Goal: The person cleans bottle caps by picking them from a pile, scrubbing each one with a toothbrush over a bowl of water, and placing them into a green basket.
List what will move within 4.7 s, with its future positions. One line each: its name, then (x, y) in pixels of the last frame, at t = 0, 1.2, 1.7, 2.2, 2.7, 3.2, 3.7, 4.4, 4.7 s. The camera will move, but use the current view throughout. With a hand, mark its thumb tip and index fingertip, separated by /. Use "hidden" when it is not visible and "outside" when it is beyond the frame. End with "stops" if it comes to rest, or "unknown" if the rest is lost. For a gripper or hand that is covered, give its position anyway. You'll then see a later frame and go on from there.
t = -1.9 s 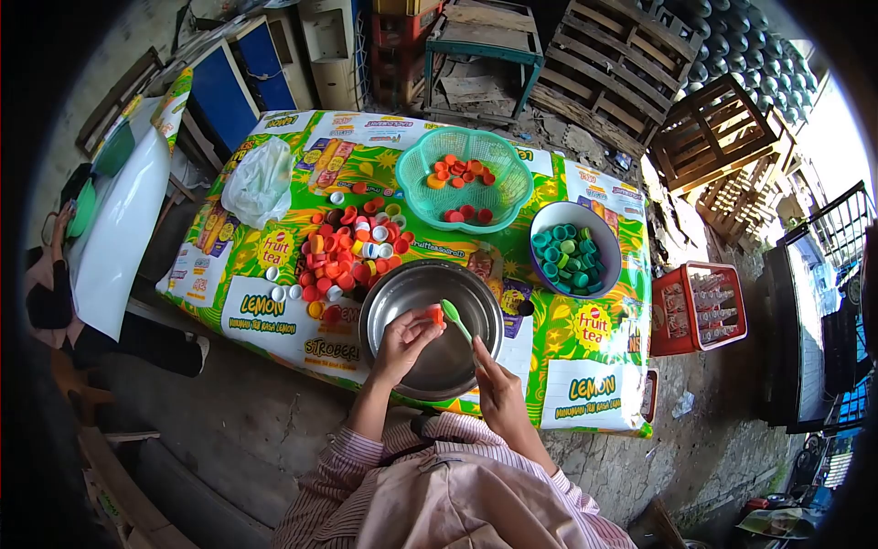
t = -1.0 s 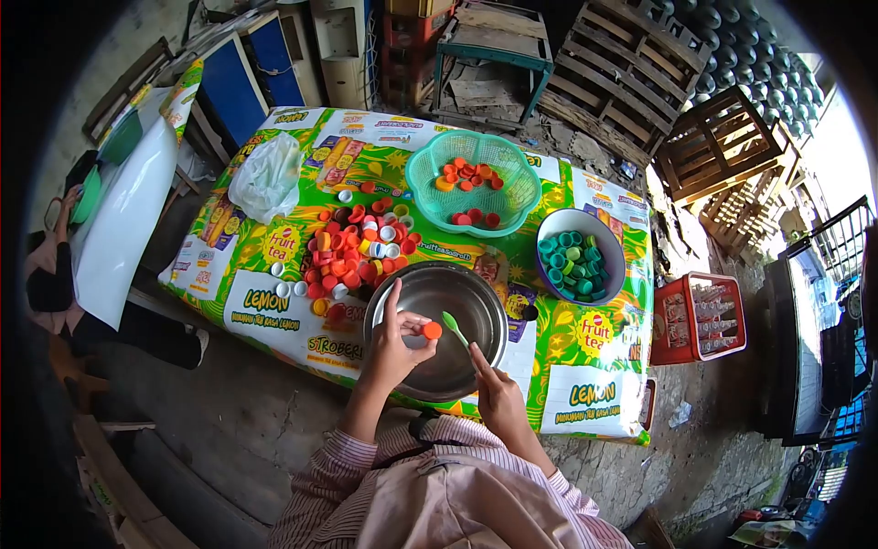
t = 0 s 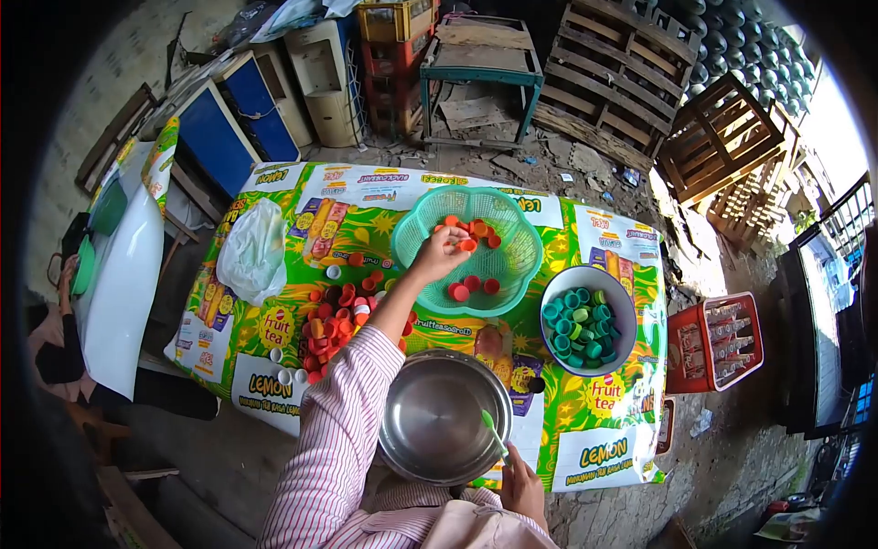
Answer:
green toothbrush: (497, 436) (490, 439) (504, 436) (499, 450) (477, 448) (473, 441) (468, 438) (461, 442) (468, 439)
left hand: (468, 256)/(464, 232) (407, 315)/(403, 311) (435, 428)/(436, 408) (440, 434)/(443, 423) (440, 436)/(431, 392) (443, 438)/(400, 386) (433, 428)/(417, 393) (433, 430)/(439, 410) (429, 427)/(435, 407)
right hand: (505, 470)/(510, 444) (497, 472)/(504, 445) (509, 469)/(515, 445) (507, 480)/(512, 459) (495, 478)/(494, 453) (492, 475)/(489, 450) (484, 470)/(485, 444) (476, 476)/(475, 451) (481, 472)/(482, 447)

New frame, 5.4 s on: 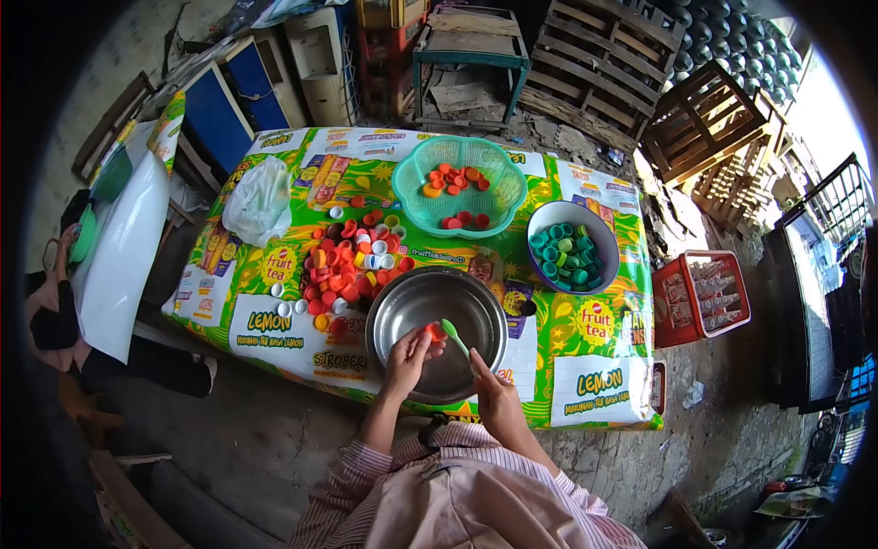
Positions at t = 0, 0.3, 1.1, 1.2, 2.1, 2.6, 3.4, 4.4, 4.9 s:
green toothbrush: (461, 346) (453, 350) (455, 340) (457, 340) (456, 343) (457, 346) (465, 336) (474, 351) (481, 353)
orange bottle cap: (435, 332) (435, 333) (432, 329) (431, 330) (432, 338) (430, 333) (438, 330) (426, 319) (438, 174)
left hand: (425, 332)/(436, 322) (428, 331)/(438, 318) (421, 330)/(433, 321) (419, 330)/(431, 322) (416, 325)/(441, 339) (415, 323)/(437, 331) (440, 340)/(403, 288) (435, 326)/(429, 316) (446, 182)/(427, 154)
right hand: (474, 384)/(473, 352) (473, 387)/(467, 356) (471, 379)/(468, 346) (476, 377)/(474, 344) (475, 380)/(472, 348) (473, 388)/(469, 354) (484, 375)/(481, 340) (491, 384)/(493, 354) (494, 382)/(497, 358)

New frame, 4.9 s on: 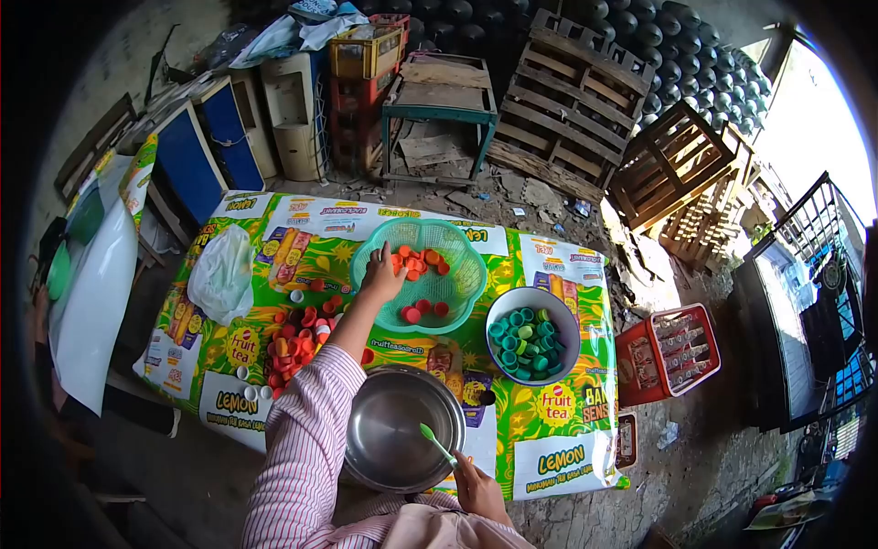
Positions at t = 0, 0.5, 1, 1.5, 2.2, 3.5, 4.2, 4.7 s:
green toothbrush: (440, 447) (442, 445) (445, 447) (439, 455) (443, 458) (410, 449) stops
orange bottle cap: hidden hidden hidden (317, 357) (323, 395) (401, 426) (395, 430) (394, 435)
left hand: (405, 270)/(385, 240) (348, 339)/(347, 335) (341, 377)/(341, 358) (322, 365)/(315, 351) (331, 404)/(322, 387) (388, 429)/(401, 424) (385, 439)/(395, 430) (383, 439)/(397, 429)
right hand: (453, 473)/(456, 452) (453, 473)/(456, 447) (454, 475)/(455, 452) (451, 481)/(450, 459) (454, 484)/(454, 461) (439, 476)/(428, 449) (435, 481)/(427, 453) (435, 481)/(423, 456)

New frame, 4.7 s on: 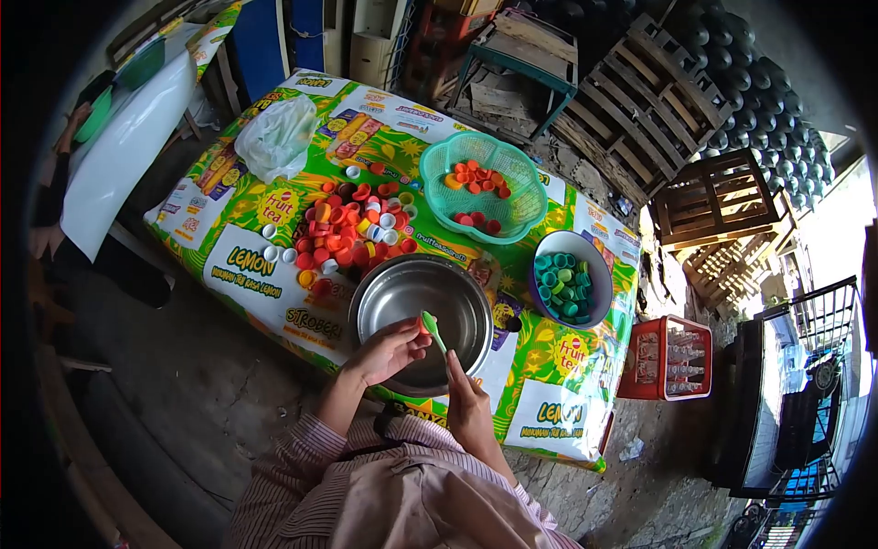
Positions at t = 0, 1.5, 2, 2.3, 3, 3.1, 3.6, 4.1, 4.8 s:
green toothbrush: (439, 342) (436, 345) (436, 344) (446, 339) (449, 340) (436, 342) (435, 336) (460, 333) (453, 352)
orange bottle cap: (424, 325) (424, 318) (417, 318) (418, 318) (421, 322) (423, 320) (418, 321) (420, 320) (420, 306)
left hand: (412, 326)/(429, 320) (417, 328)/(425, 314) (408, 314)/(422, 318) (410, 303)/(422, 321) (419, 304)/(413, 330) (419, 300)/(416, 331) (413, 296)/(422, 330) (419, 307)/(420, 328) (426, 317)/(420, 307)
right hand: (452, 386)/(453, 351) (447, 390)/(449, 354) (443, 385)/(447, 353) (451, 383)/(457, 349) (456, 387)/(455, 351) (453, 389)/(451, 353) (451, 380)/(455, 345) (467, 378)/(474, 345) (465, 393)/(469, 357)

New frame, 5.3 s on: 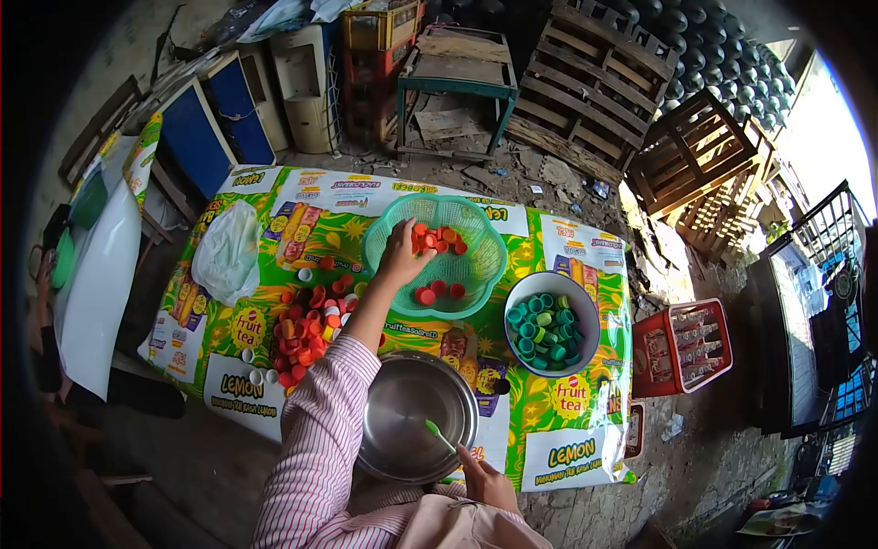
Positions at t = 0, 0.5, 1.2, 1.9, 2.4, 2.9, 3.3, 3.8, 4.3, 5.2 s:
green toothbrush: (446, 442) (477, 422) (490, 413) (498, 430) (505, 438) (471, 439) (434, 448) stops
left hand: (430, 248)/(415, 217) (331, 359)/(331, 347) (337, 387)/(340, 372) (418, 437)/(418, 422) (418, 441)/(422, 430) (418, 441)/(420, 425) (420, 442)/(403, 398) (417, 443)/(394, 393) (416, 440)/(396, 392) (413, 439)/(414, 422)
right hand: (466, 474)/(461, 447) (461, 459)/(482, 435) (473, 450)/(492, 435) (480, 459)/(505, 442) (487, 468)/(509, 452) (466, 472)/(483, 448) (454, 481)/(447, 454) (460, 480)/(449, 453) (461, 476)/(451, 451) (454, 479)/(449, 452)

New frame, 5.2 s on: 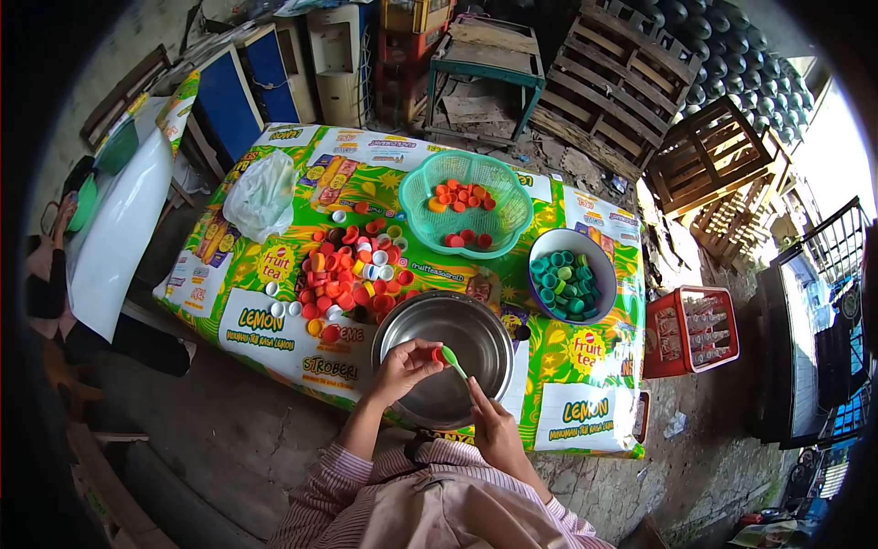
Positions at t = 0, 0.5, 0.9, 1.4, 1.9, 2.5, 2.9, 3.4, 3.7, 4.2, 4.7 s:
green toothbrush: (460, 369) (458, 367) (460, 365) (470, 359) (473, 357) (477, 367) (454, 373) (467, 367) (487, 360) (487, 373) (477, 375)
orange bottle cap: (439, 354) (435, 351) (441, 343) (446, 341) (445, 341) (437, 347) (447, 357) (446, 357) (449, 345) (450, 363) (440, 290)
left hand: (438, 364)/(440, 347) (433, 360)/(436, 343) (436, 356)/(443, 337) (441, 352)/(448, 333) (443, 353)/(449, 333) (436, 360)/(446, 330) (445, 366)/(431, 291) (444, 368)/(419, 290) (447, 361)/(450, 324) (452, 375)/(455, 357) (444, 303)/(440, 284)
right hand: (475, 412)/(473, 379) (477, 409)/(472, 376) (482, 408)/(477, 374) (487, 403)/(486, 367) (487, 403)/(489, 368) (490, 412)/(490, 377) (478, 415)/(474, 379) (483, 410)/(482, 376) (491, 407)/(500, 371) (503, 420)/(500, 385) (490, 415)/(490, 380)

